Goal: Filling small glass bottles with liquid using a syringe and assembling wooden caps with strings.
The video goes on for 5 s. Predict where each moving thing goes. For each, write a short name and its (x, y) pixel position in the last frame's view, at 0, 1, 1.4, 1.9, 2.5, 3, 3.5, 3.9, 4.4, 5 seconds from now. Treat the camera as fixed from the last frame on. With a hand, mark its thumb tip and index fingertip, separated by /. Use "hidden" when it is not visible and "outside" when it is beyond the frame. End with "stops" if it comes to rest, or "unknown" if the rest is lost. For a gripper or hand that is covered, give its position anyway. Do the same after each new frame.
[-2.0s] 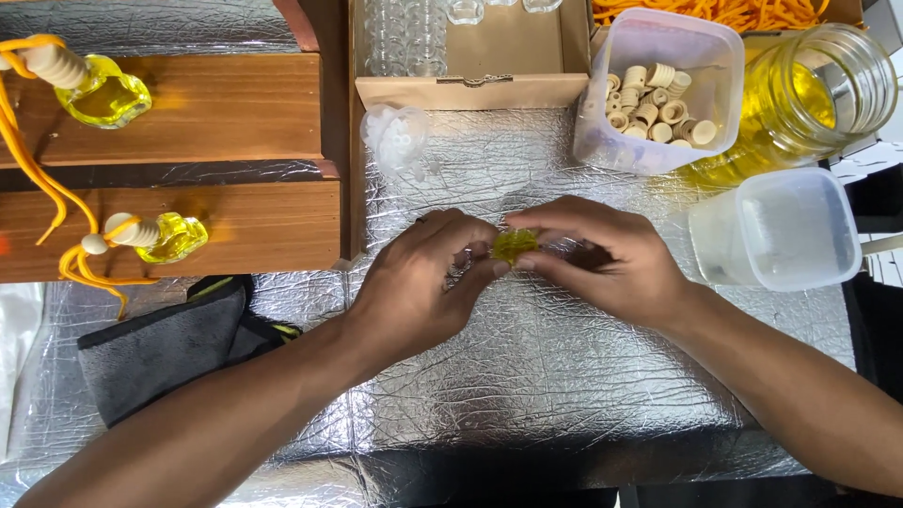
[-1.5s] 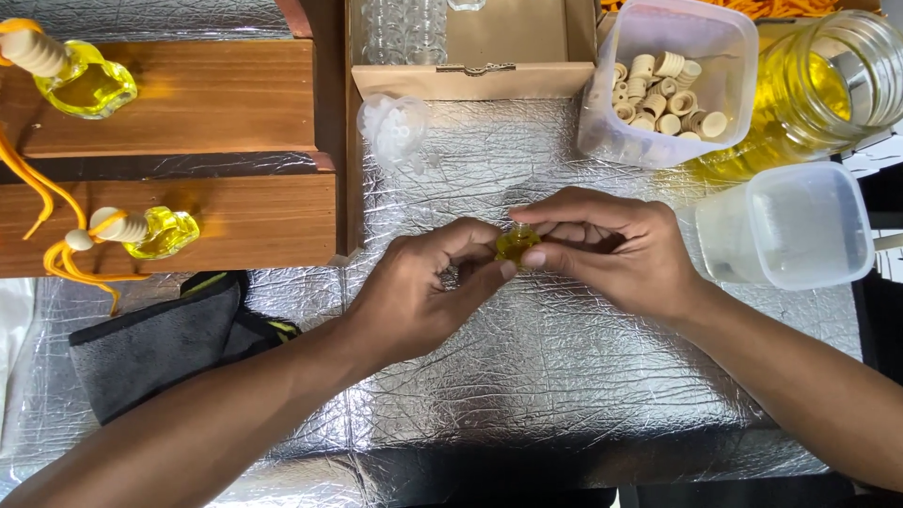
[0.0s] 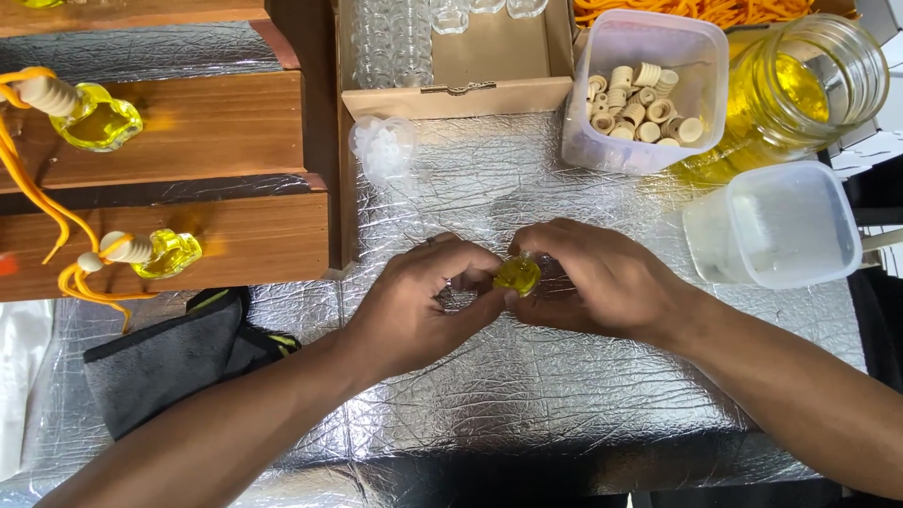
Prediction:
small glass bottle of yellow liquid: (516, 275) (527, 272) (526, 280) (534, 278) (522, 289) (521, 284) (531, 277) (521, 274) (517, 248) (507, 232)
left hand: (506, 297)/(501, 283) (509, 301)/(503, 294) (511, 309)/(506, 299) (502, 298)/(516, 279) (516, 312)/(517, 282) (512, 302)/(513, 284) (503, 288)/(512, 275) (511, 306)/(505, 246) (492, 272)/(495, 204) (495, 272)/(479, 225)
right hand: (508, 305)/(518, 251) (517, 310)/(526, 230) (513, 318)/(528, 239) (510, 321)/(538, 235) (505, 322)/(524, 249) (502, 321)/(521, 242) (508, 323)/(535, 238) (509, 308)/(524, 232) (518, 282)/(516, 213) (523, 282)/(536, 208)

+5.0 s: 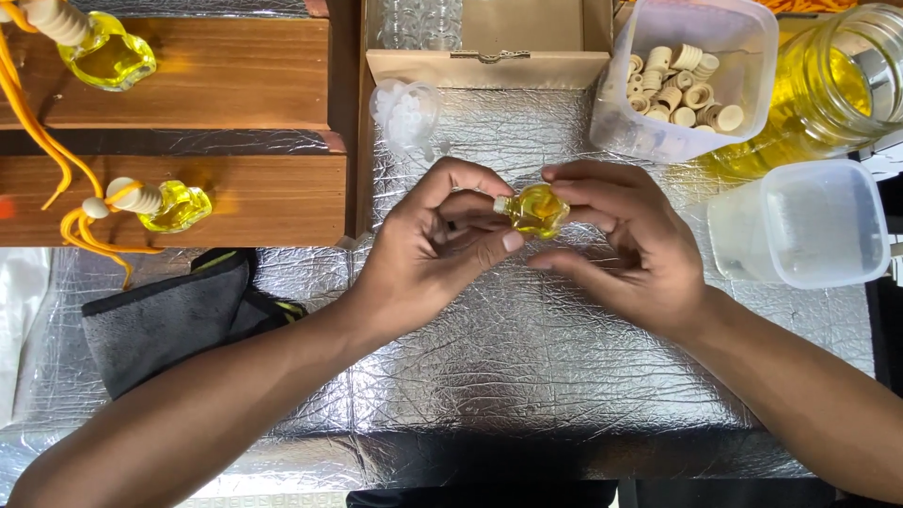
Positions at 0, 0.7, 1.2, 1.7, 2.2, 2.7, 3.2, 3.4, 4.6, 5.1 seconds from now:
small glass bottle of yellow liquid: (536, 210) (553, 209) (538, 222) (548, 238) (534, 216) (534, 188) (534, 190) (526, 200) (522, 133) (507, 144)
left hand: (521, 250)/(508, 200) (514, 250)/(522, 222) (504, 239)/(511, 202) (524, 259)/(535, 230) (513, 241)/(522, 203) (508, 227)/(514, 182) (505, 224)/(512, 187) (508, 232)/(508, 195) (521, 302)/(546, 294) (519, 304)/(543, 294)
right hand: (545, 265)/(569, 186) (580, 226)/(564, 182) (538, 264)/(562, 190) (525, 268)/(568, 226) (537, 250)/(563, 195) (547, 224)/(563, 171) (545, 225)/(559, 176) (538, 234)/(552, 184) (531, 130)/(521, 116) (505, 136)/(501, 120)

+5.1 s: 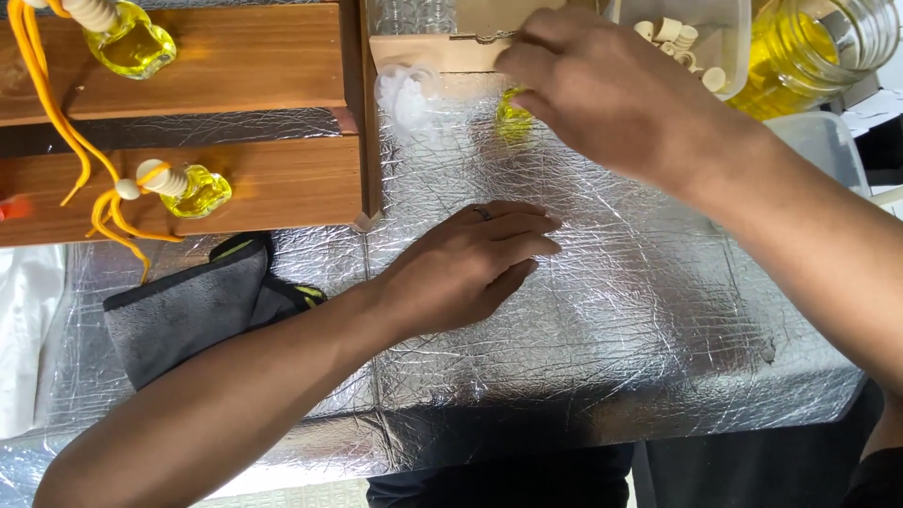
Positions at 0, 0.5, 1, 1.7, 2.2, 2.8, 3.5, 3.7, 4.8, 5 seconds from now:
small clear plastic cup of stoppers: (408, 99) (408, 99) (408, 99) (457, 152) (495, 193) (516, 211) (449, 111) (409, 113) (413, 97) (413, 97)
left hand: (533, 265)/(555, 252) (525, 270)/(551, 251) (460, 174)/(480, 184) (428, 86)/(424, 81) (484, 164)/(505, 188) (495, 189)/(514, 197) (560, 317)/(593, 282) (555, 311)/(590, 278) (548, 275)/(570, 264) (552, 259)/(572, 254)
right hand: (511, 103)/(505, 89) (442, 138)/(429, 144) (439, 127)/(438, 136) (499, 92)/(494, 88) (522, 196)/(516, 198) (527, 268)/(518, 185) (452, 137)/(460, 88) (448, 126)/(429, 113) unknown

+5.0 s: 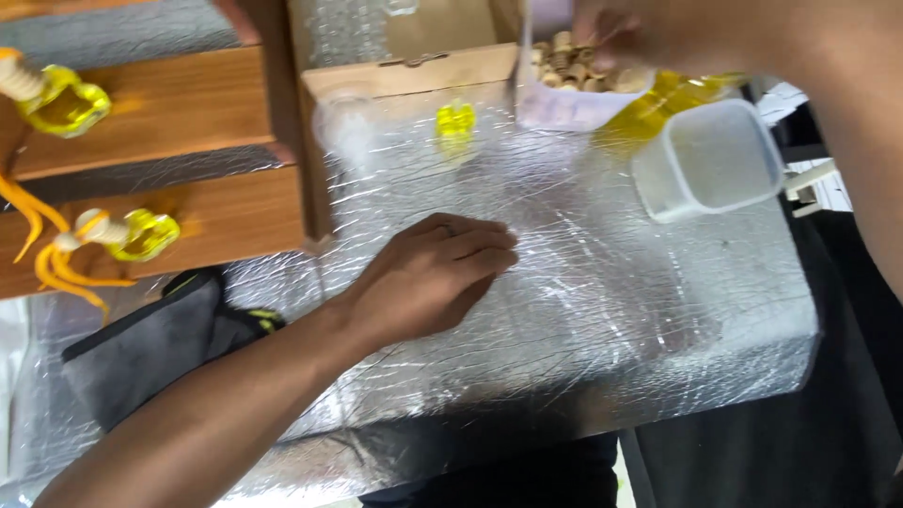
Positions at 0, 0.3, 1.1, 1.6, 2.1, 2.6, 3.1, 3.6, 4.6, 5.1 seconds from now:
wooden bottle cap: hidden hidden (504, 174) (461, 204) (470, 218) (468, 215) (470, 217) (476, 217) (490, 209) (493, 207)
left hand: (497, 269)/(513, 263) (503, 268)/(524, 266) (485, 247)/(469, 189) (466, 222)/(463, 188) (484, 243)/(468, 203) (478, 234)/(472, 188) (473, 226)/(479, 200) (486, 236)/(486, 208) (490, 232)/(500, 198) (490, 219)/(501, 202)
right hand: (596, 60)/(577, 55) (565, 91)/(572, 97) (532, 165)/(515, 164) (485, 219)/(473, 199) (486, 228)/(475, 217) (488, 224)/(467, 201) (487, 226)/(471, 199) (510, 234)/(509, 209) outside outside

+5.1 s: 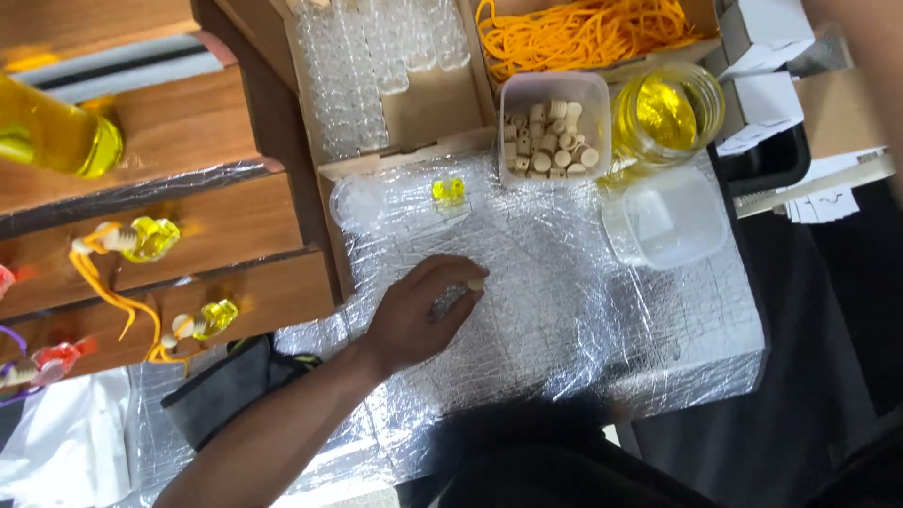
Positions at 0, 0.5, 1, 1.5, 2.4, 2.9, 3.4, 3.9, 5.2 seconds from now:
wooden bottle cap: (476, 284) (467, 293) (459, 288) (438, 272) (440, 260) (443, 262) (438, 256) (443, 256) (448, 289)
orange string: hidden hidden (530, 407) (500, 361) (518, 338) (522, 358) (534, 351) (532, 344) (517, 350)
left hand: (474, 291)/(481, 282) (468, 301)/(472, 292) (463, 300)/(465, 276) (434, 267)/(450, 247) (449, 274)/(449, 243) (442, 269)/(450, 240) (432, 266)/(441, 236) (439, 268)/(445, 238) (460, 292)/(450, 279)

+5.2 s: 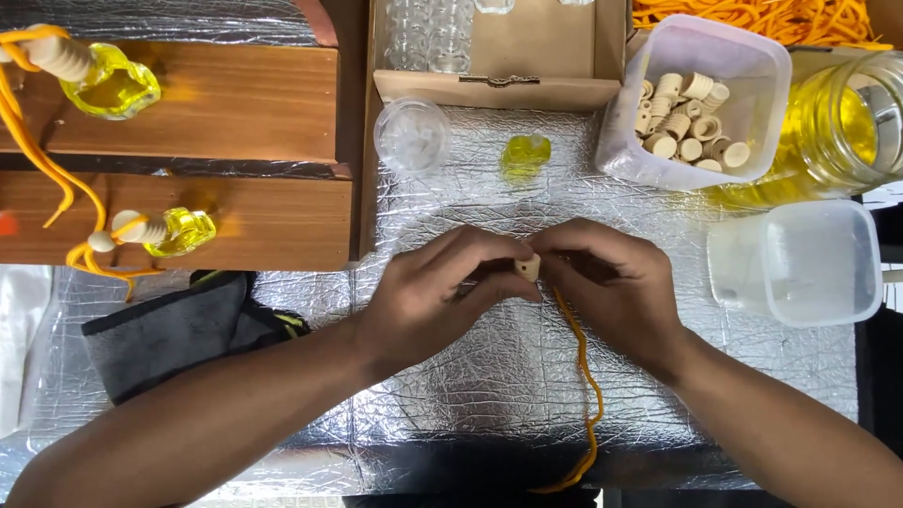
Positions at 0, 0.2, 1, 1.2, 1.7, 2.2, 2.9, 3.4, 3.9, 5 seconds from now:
wooden bottle cap: (526, 267) (527, 267) (517, 238) (519, 238) (518, 243) (523, 239) (521, 250) (531, 240) (532, 254) (545, 239)
orange string: (587, 374) (586, 372) (553, 358) (555, 358) (553, 357) (555, 362) (564, 367) (564, 362) (567, 365) (575, 373)
left hand: (539, 275)/(536, 252) (541, 277)/(542, 255) (517, 265)/(517, 225) (511, 258)/(514, 229) (515, 260)/(503, 236) (499, 233)/(510, 212) (507, 244)/(504, 252) (501, 236)/(501, 224) (515, 255)/(515, 255) (513, 267)/(503, 282)
right hand: (532, 258)/(525, 246) (527, 262)/(519, 250) (540, 258)/(531, 235) (536, 253)/(537, 233) (536, 259)/(543, 231) (531, 268)/(535, 230) (525, 271)/(528, 241) (535, 262)/(538, 231) (528, 275)/(530, 242) (545, 256)/(541, 225)

